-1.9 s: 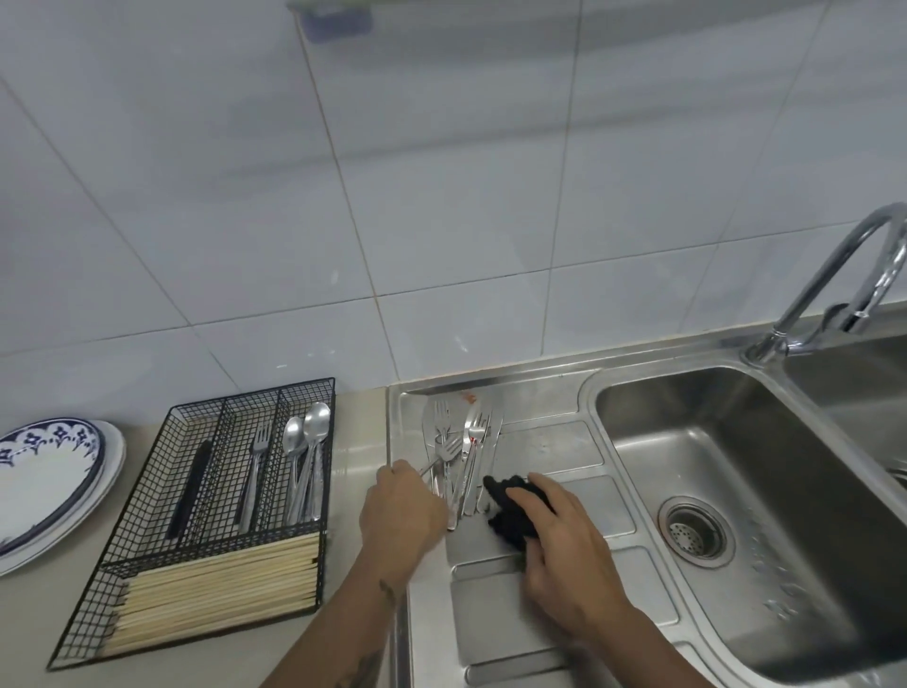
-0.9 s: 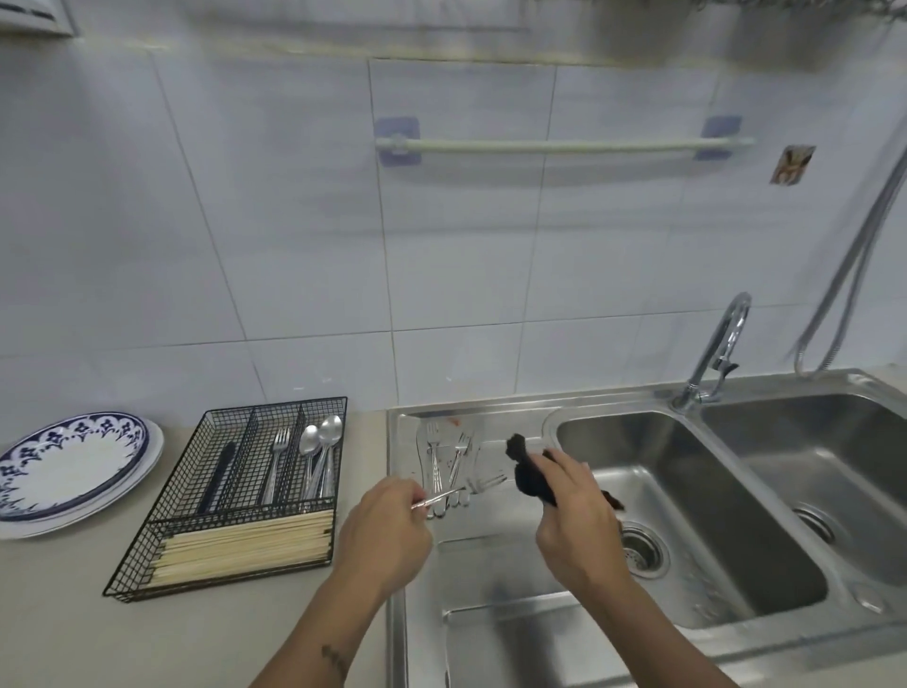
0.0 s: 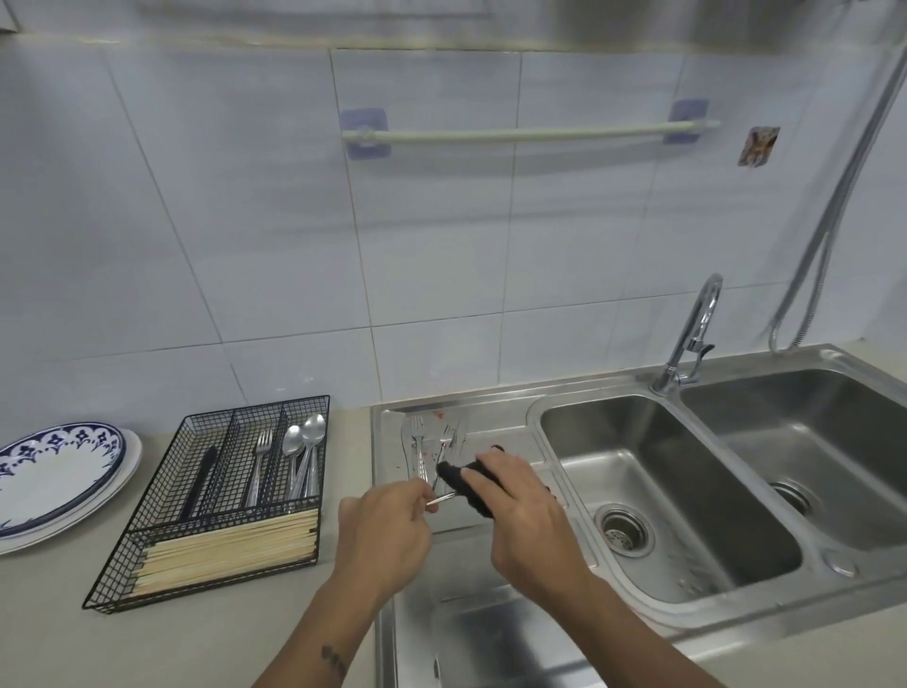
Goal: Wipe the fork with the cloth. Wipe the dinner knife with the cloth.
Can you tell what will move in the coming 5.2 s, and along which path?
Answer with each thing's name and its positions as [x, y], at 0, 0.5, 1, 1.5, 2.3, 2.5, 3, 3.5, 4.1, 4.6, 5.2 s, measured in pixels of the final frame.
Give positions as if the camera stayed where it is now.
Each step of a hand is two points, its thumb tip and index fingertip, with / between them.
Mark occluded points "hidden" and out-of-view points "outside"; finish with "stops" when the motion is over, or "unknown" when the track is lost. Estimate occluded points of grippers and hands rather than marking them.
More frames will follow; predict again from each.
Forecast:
black cloth: [469, 484] [464, 495] [491, 505] [458, 494] [472, 483] [462, 505] [437, 496] [428, 483] [449, 476] [474, 488] [470, 481]
metal fork: [441, 498] [448, 517] [455, 525] [411, 478] [413, 480] [417, 471] [386, 492] [312, 486] [263, 443] [256, 466] [256, 466]
metal fork: [419, 454] [419, 454] [419, 454] [419, 454] [419, 454] [419, 454] [419, 454] [419, 454] [419, 454] [419, 454] [421, 435]
left hand: [415, 489]/[436, 494] [437, 515]/[456, 520] [442, 536]/[453, 550] [441, 494]/[449, 482] [426, 477]/[425, 485] [409, 465]/[427, 468] [384, 485]/[404, 488] [297, 476]/[309, 479] [254, 455]/[260, 443] [413, 441]/[412, 443] [427, 456]/[416, 447]
right hand: [496, 511]/[471, 470] [493, 520]/[466, 489] [510, 536]/[494, 486] [485, 524]/[462, 480] [498, 509]/[480, 462] [475, 529]/[468, 476] [463, 528]/[440, 481] [448, 516]/[427, 471] [464, 487]/[441, 452] [480, 493]/[485, 450] [471, 530]/[470, 471]

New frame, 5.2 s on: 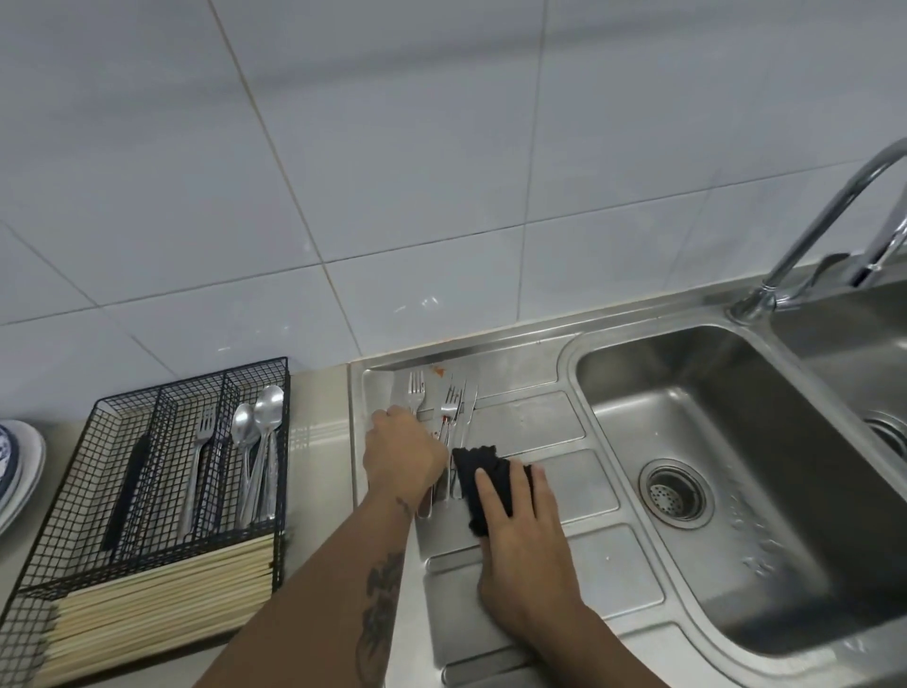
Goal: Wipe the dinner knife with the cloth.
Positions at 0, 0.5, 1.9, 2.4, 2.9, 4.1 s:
black cloth: [483, 481] [497, 499] [539, 613] [521, 636] [589, 625] [538, 611]
metal fork: [415, 403] [431, 425] [474, 637] [479, 665] [495, 674] [435, 603]
left hand: [424, 440]/[409, 425] [435, 433]/[430, 428] [432, 628]/[460, 608] [474, 655]/[485, 676] outside [443, 605]/[453, 603]
right hand: [488, 551]/[484, 467] [531, 546]/[503, 488] [576, 685]/[545, 602] outside/[533, 613] outside/[600, 606] [585, 685]/[559, 588]

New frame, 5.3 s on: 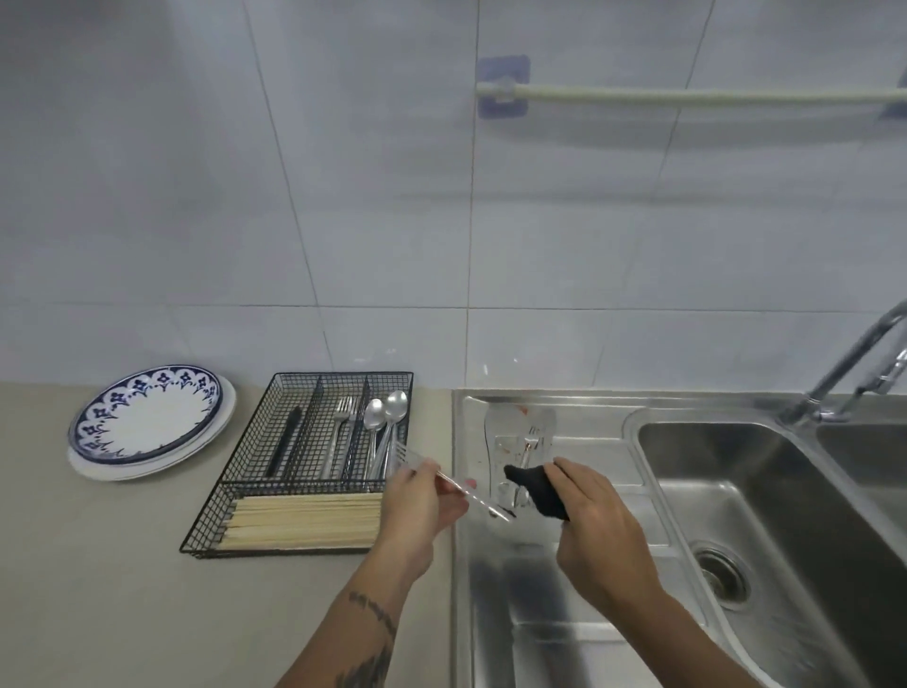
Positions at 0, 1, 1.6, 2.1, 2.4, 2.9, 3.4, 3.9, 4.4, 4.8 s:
black cloth: [539, 488] [575, 461] [604, 496] [599, 499] [598, 500] [595, 501] [595, 502] [591, 503] [608, 508] [585, 486]
metal fork: [451, 482] hidden [355, 431] [355, 431] [355, 431] [355, 431] hidden hidden hidden hidden
metal fork: [526, 454] [526, 454] [526, 454] [526, 454] [519, 443] [519, 444] [520, 447] [531, 459] [553, 480] [553, 481]
left hand: [434, 470]/[446, 478] [371, 415]/[376, 401] [522, 476]/[521, 469] [521, 481]/[514, 466] [520, 477]/[512, 453] [513, 481]/[513, 457] [512, 479]/[507, 447] [524, 478]/[514, 451] [540, 483]/[536, 472] [553, 496]/[553, 491]
right hand: [561, 536]/[548, 476] [597, 493]/[584, 446] [627, 527]/[615, 479] [620, 528]/[610, 480] [621, 530]/[610, 482] [615, 529]/[605, 481] [618, 531]/[607, 483] [614, 534]/[603, 486] [630, 541]/[613, 490] [607, 527]/[591, 471]

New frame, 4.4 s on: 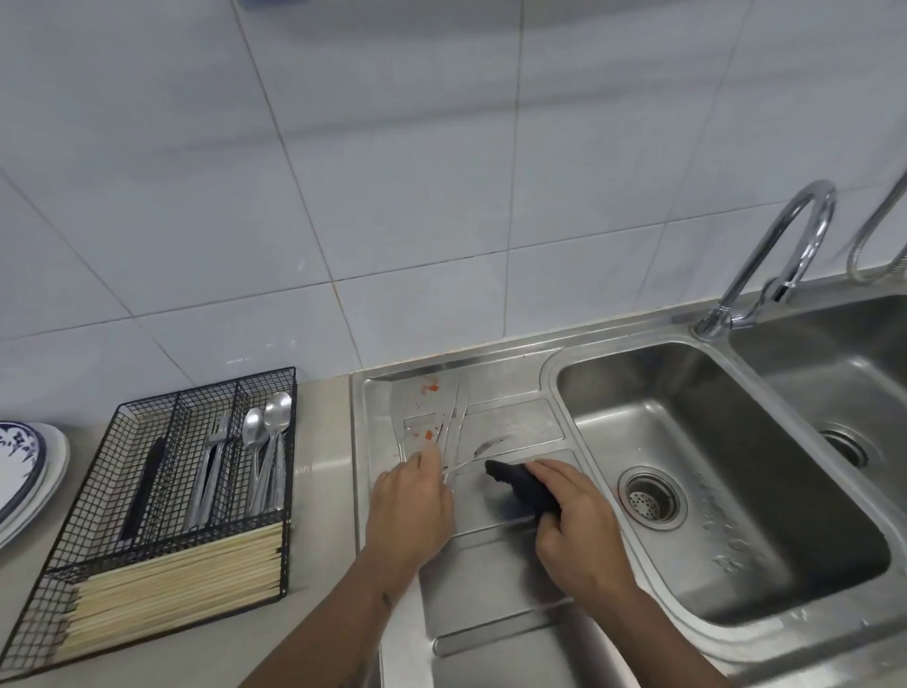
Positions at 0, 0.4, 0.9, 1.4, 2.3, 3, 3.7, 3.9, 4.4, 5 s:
black cloth: [523, 487] [486, 479] [505, 498] [517, 521] [508, 529] [504, 537] [445, 552] [454, 562] [523, 527] [453, 534]
metal fork: [468, 460] [454, 483] [451, 519] [450, 564] [437, 571] [464, 576] [456, 573] [454, 573] [448, 571] [385, 503]
left hand: [448, 474]/[443, 461] [449, 502]/[445, 500] [448, 528]/[442, 514] [449, 566]/[442, 557] [434, 572]/[434, 554] [448, 568]/[456, 585] [418, 574]/[423, 620] [426, 576]/[433, 628] [421, 576]/[444, 582] [424, 515]/[425, 501]
right hand: [549, 519]/[527, 464] [517, 520]/[489, 461] [545, 557]/[509, 485] [564, 559]/[526, 498] [558, 586]/[517, 532] [541, 597]/[507, 525] [462, 613]/[453, 524] [488, 598]/[456, 528] [549, 569]/[519, 500] [481, 587]/[455, 503]

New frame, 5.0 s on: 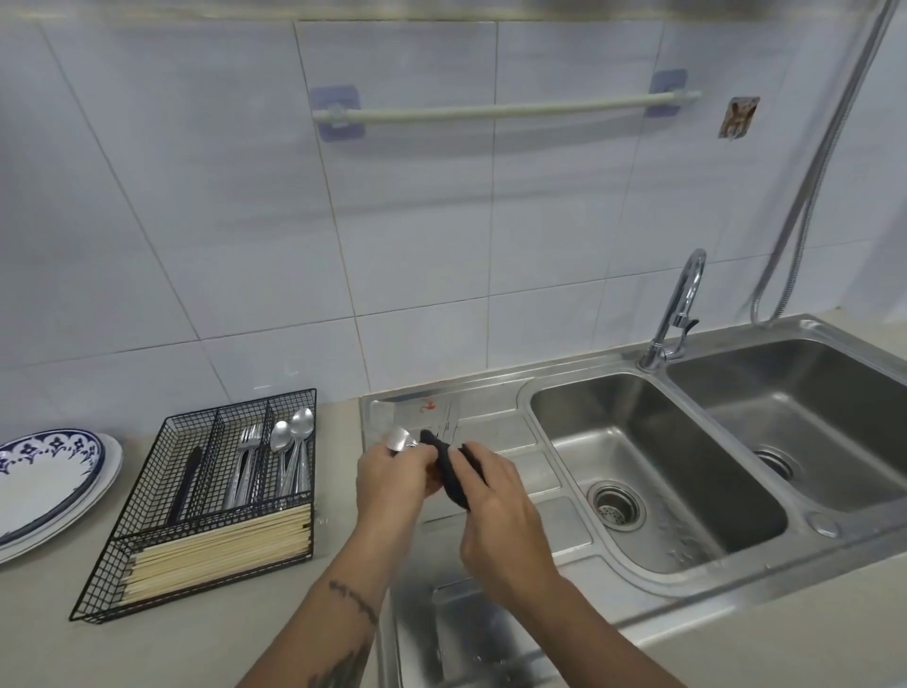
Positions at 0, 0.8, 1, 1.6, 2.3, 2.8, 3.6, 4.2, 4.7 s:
black cloth: [452, 472] [470, 486] [459, 477] [424, 488] [394, 449] [431, 440] [467, 471] [469, 474] [455, 488]
metal fork: [407, 443] [410, 468] [401, 463] [376, 480] [273, 459] [253, 442] [238, 463] stops
silver dinner knife: [401, 417] [401, 417] [401, 417] [401, 417] [401, 417] [401, 417] [401, 417] [400, 449] [379, 447]
left hand: [432, 459]/[432, 451] [410, 462]/[418, 459] [428, 452]/[433, 457] [386, 464]/[400, 475] [239, 431]/[253, 439] [243, 446]/[230, 424] [403, 451]/[403, 459] [393, 470]/[387, 461] [369, 475]/[368, 464]
right hand: [472, 512]/[454, 448] [490, 532]/[472, 474] [487, 512]/[460, 458] [451, 550]/[428, 481] [421, 487]/[395, 439] [453, 459]/[427, 427] [463, 496]/[467, 460] [469, 512]/[461, 470] [486, 540]/[457, 495]

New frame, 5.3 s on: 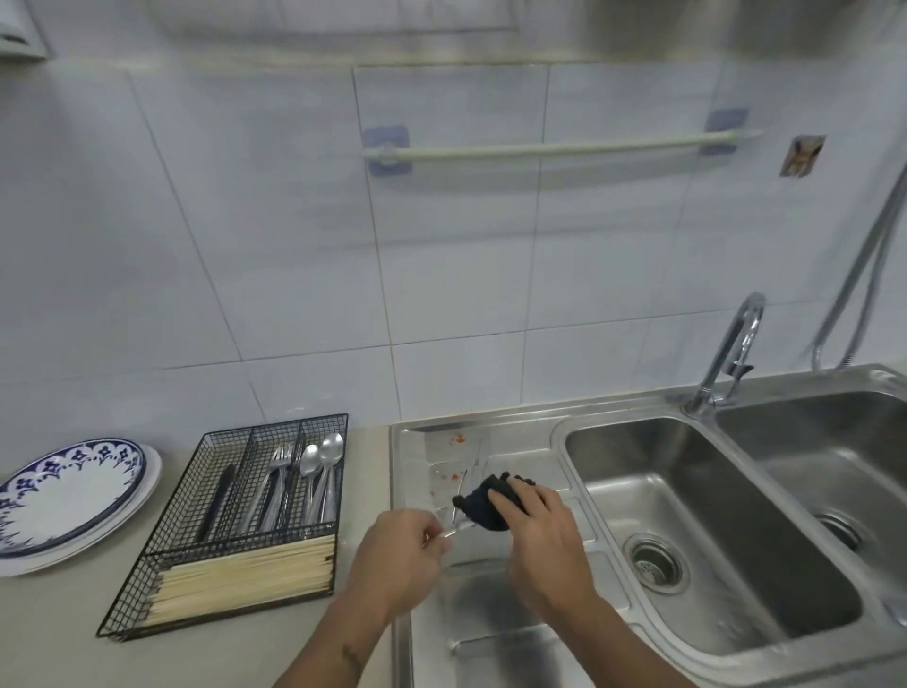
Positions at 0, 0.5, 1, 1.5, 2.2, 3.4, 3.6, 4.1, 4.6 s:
black cloth: [486, 504] [515, 523] [566, 520] [601, 501] [526, 507] [428, 505] [384, 502] [390, 500] [468, 485]
silver dinner knife: [451, 532] [485, 547] [546, 549] [563, 511] [450, 504] [329, 501] [280, 487] [195, 462] [220, 464]
left hand: [450, 532]/[448, 540] [488, 537]/[492, 541] [525, 541]/[529, 566] [537, 552]/[556, 564] [471, 500]/[478, 494] [326, 486]/[338, 497] [281, 477]/[299, 481] [194, 481]/[203, 466] [256, 474]/[267, 455]
right hand: [515, 572]/[489, 505] [572, 598]/[533, 527] [617, 598]/[578, 524] [652, 563]/[616, 497] [560, 576]/[527, 502] [448, 576]/[435, 504] [425, 531]/[395, 488] [427, 534]/[397, 490] [500, 526]/[476, 477]

